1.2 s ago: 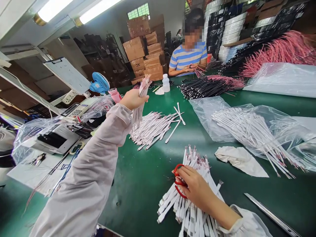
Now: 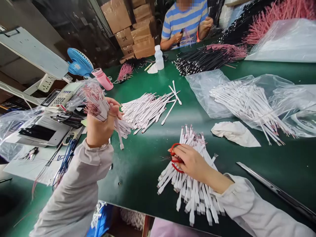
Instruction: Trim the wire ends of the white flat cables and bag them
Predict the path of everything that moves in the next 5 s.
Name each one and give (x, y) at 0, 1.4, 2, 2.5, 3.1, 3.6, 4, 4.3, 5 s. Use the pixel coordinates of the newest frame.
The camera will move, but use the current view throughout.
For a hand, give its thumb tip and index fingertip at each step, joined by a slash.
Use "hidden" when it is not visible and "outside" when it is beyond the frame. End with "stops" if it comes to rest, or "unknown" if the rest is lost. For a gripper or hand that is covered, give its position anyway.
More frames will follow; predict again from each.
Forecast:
bundle of white flat cables: (108, 113) (168, 160) (169, 160) stops
red-handled wire cutters: (174, 157) (191, 135) (191, 137) (191, 135) (189, 139) (190, 137) stops
left hand: (119, 107)/(120, 109) (181, 145)/(176, 145) (182, 145)/(175, 147) (184, 148)/(180, 145) (180, 141)/(178, 141) (184, 142)/(180, 144) (183, 142)/(180, 139) (184, 142)/(180, 138) (183, 140)/(179, 143)
right hand: (177, 156)/(171, 156) (181, 136)/(178, 130) (185, 137)/(180, 133) (183, 136)/(181, 133) (188, 138)/(179, 133) (185, 135)/(187, 138) (184, 136)/(180, 133) (186, 135)/(182, 133) (186, 135)/(181, 129)

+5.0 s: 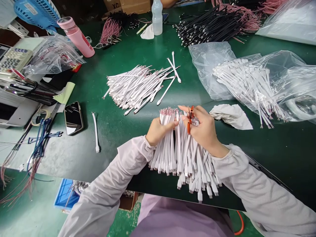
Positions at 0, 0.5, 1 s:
right hand: (185, 116)/(179, 109) (184, 117)/(179, 113) (184, 116)/(183, 117)

